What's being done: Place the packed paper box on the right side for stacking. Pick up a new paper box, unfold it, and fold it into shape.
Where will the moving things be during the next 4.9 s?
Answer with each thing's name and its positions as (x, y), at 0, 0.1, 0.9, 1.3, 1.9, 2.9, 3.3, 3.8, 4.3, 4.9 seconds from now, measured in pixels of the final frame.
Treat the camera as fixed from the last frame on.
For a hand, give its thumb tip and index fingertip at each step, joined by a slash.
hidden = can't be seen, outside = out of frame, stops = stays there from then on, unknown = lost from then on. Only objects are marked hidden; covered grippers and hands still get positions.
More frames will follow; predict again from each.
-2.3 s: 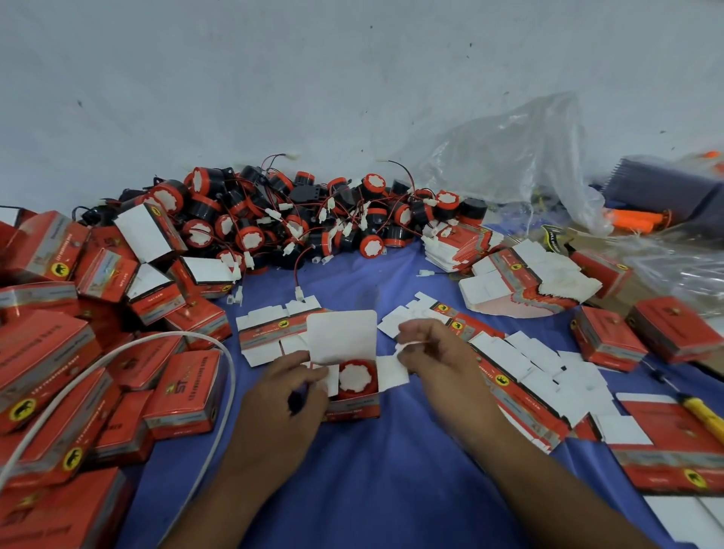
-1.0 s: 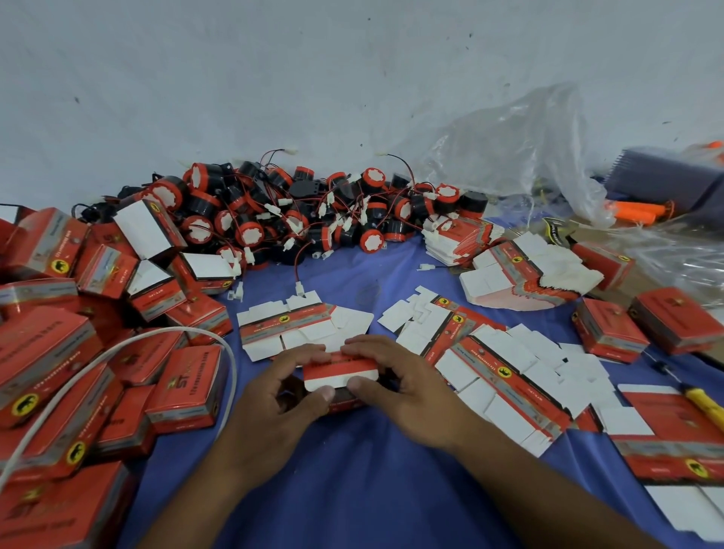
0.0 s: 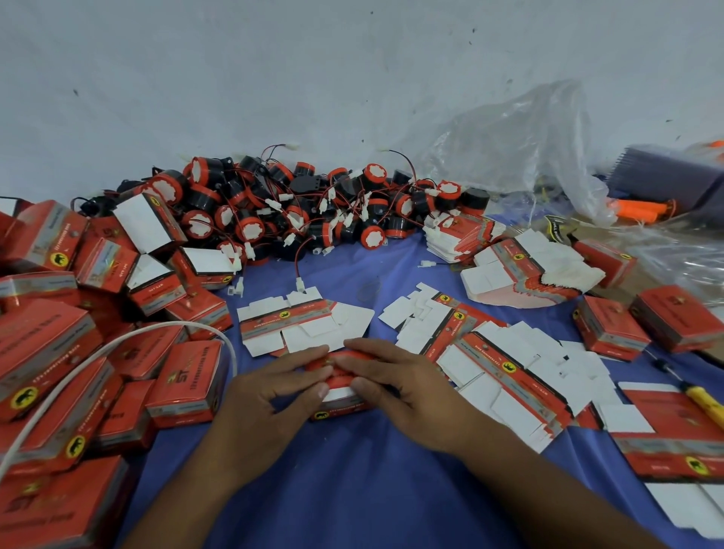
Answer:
red paper box: (338, 385) (340, 383) (431, 296) (648, 290) (652, 304) stops
red paper box: (505, 376) (505, 376) (505, 376) (505, 376) (486, 334) (299, 336) (272, 341) (297, 344) (338, 355) (313, 352)
left hand: (325, 393)/(335, 360) (327, 395)/(335, 357) (318, 395)/(326, 361) (320, 398)/(331, 389) (314, 390)/(327, 377) (317, 378)/(299, 333) (253, 327)/(273, 343) (300, 362)/(329, 327) (332, 397)/(324, 316) (286, 345)/(311, 326)
right hand: (356, 375)/(339, 354) (356, 373)/(339, 352) (423, 316)/(428, 275) (585, 308)/(628, 279) (495, 294)/(508, 308) (324, 366)/(300, 336) (336, 361)/(324, 335) (343, 321)/(314, 310) (383, 307)/(340, 292) (359, 321)/(324, 292)

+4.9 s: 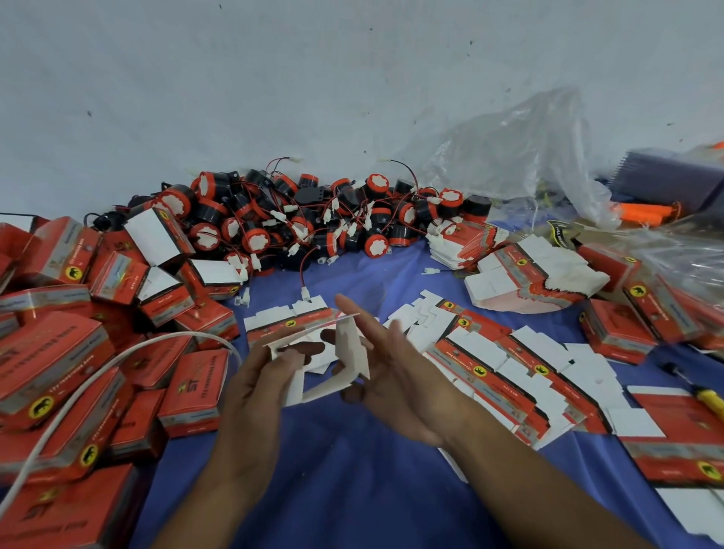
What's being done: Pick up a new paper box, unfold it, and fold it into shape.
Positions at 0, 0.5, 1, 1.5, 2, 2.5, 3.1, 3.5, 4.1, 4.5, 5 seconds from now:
red paper box: (318, 358) (343, 367) (341, 364) (356, 397) (333, 371) (327, 365) (327, 374) (325, 372) (325, 379) (315, 372) (311, 386)
left hand: (292, 353)/(316, 334) (348, 387)/(338, 331) (313, 353)/(324, 327) (366, 423)/(336, 313) (336, 388)/(328, 319) (336, 378)/(321, 309) (350, 402)/(322, 327) (347, 397)/(316, 326) (349, 408)/(330, 325) (343, 394)/(320, 320) (297, 356)/(322, 330)
right hand: (363, 327)/(328, 300) (339, 348)/(333, 315) (346, 348)/(349, 313) (350, 366)/(340, 355) (357, 326)/(327, 321) (341, 333)/(313, 322) (334, 350)/(317, 333) (331, 357)/(331, 302) (337, 353)/(321, 335) (330, 361)/(316, 318) (322, 380)/(316, 333)

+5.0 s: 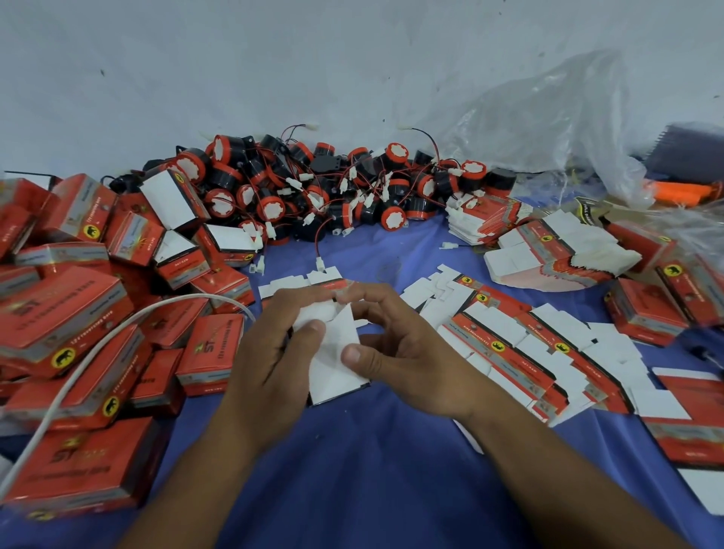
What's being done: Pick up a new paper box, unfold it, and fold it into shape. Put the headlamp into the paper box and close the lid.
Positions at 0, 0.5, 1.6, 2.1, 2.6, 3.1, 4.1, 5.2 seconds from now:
red paper box: (327, 351) (338, 344) (327, 298) (330, 303) (333, 308) (349, 340) (351, 353) (358, 356)
red and black headlamp: (394, 218) (394, 218) (394, 218) (385, 212) (383, 216) (347, 326) (346, 330) (358, 343)
left hand: (314, 319)/(341, 294) (339, 329)/(346, 280) (335, 330)/(326, 303) unknown
right hand: (339, 345)/(334, 298) (335, 341)/(346, 289) (327, 252)/(324, 272) (379, 227)/(394, 206) (386, 232)/(395, 210) (352, 363)/(356, 344) (364, 308)/(383, 325) (364, 312)/(397, 344)

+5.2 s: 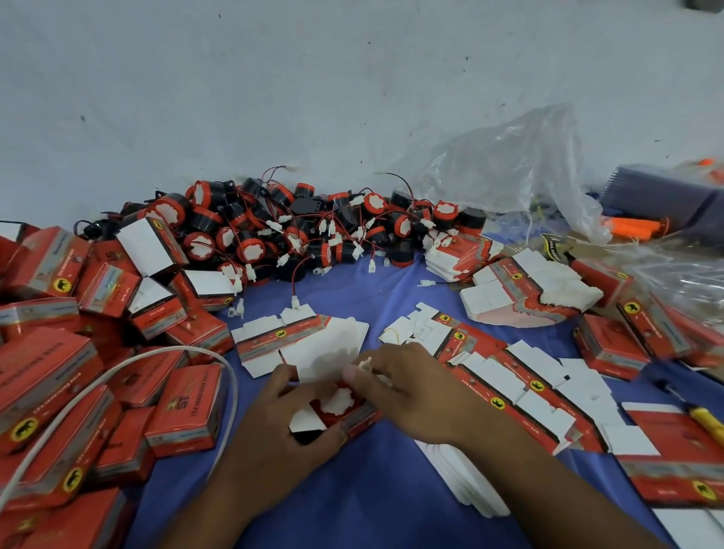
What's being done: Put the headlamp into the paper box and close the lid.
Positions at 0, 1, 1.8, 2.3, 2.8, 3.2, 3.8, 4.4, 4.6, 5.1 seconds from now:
left hand: (347, 424)/(346, 386) (343, 426)/(304, 375) (336, 417)/(323, 352) (333, 420)/(334, 362) (335, 411)/(340, 367) (317, 388)/(335, 375) (312, 402)/(322, 381) (328, 416)/(332, 377) (318, 410)/(330, 380) (316, 413)/(331, 372)
right hand: (343, 363)/(377, 393) (374, 387)/(384, 415) (374, 397)/(363, 384) (379, 390)/(367, 392) (365, 380)/(375, 356) (353, 374)/(375, 351) (344, 400)/(348, 353) (341, 395)/(333, 371) (344, 391)/(333, 371) (347, 403)/(328, 372)

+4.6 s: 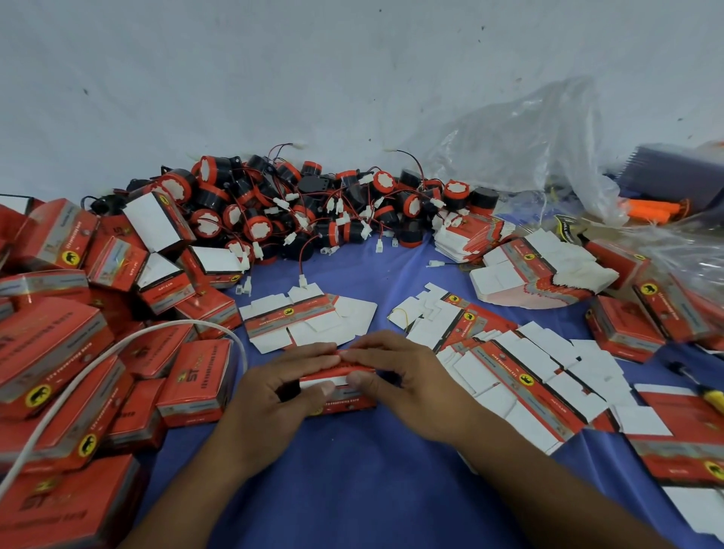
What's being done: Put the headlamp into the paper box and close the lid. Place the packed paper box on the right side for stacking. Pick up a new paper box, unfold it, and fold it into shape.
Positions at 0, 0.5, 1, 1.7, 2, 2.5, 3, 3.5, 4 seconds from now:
red paper box: (338, 384) (335, 386) (341, 373) (349, 370) (570, 263) (632, 289) stops
red paper box: (517, 388) (517, 388) (517, 388) (517, 388) (517, 388) (517, 388) (522, 393) (429, 355) (331, 344)
left hand: (327, 385)/(339, 356) (325, 388)/(340, 348) (337, 398)/(355, 357) (340, 400)/(332, 340) (329, 388)/(326, 351) (323, 397)/(331, 371) (324, 393)/(332, 370) (359, 386)/(340, 322) (355, 385)/(320, 300)
right hand: (352, 367)/(341, 347) (355, 378)/(336, 349) (354, 383)/(339, 349) (351, 386)/(344, 341) (552, 289)/(577, 250) (527, 349)/(538, 337) (514, 375)/(529, 349) (446, 309)/(432, 318) (327, 377)/(326, 302)

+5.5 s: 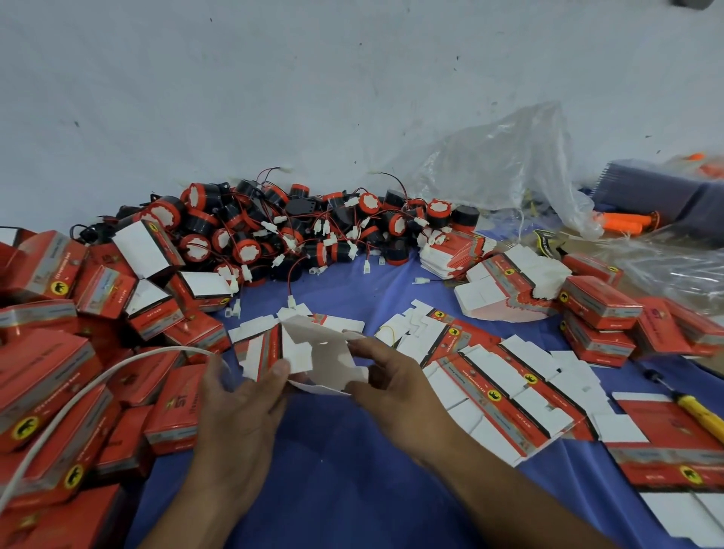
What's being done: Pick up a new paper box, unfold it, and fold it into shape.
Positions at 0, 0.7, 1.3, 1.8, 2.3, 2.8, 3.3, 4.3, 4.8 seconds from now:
red paper box: (303, 355) (331, 382) (328, 375) (316, 391) (312, 368) (305, 373) (316, 368) (354, 365) (335, 408)
left hand: (287, 364)/(256, 329) (329, 395)/(311, 338) (306, 373)/(300, 318) (300, 373)/(333, 358) (289, 359)/(318, 341) (302, 394)/(307, 364) (281, 355)/(318, 340) (358, 404)/(336, 358) (374, 458)/(343, 357)
right hand: (347, 384)/(331, 335) (331, 381)/(331, 341) (342, 360)/(334, 340) (322, 401)/(316, 355) (321, 393)/(336, 331) (315, 397)/(325, 338) (343, 381)/(324, 343) (348, 351)/(345, 319) (323, 381)/(313, 349)

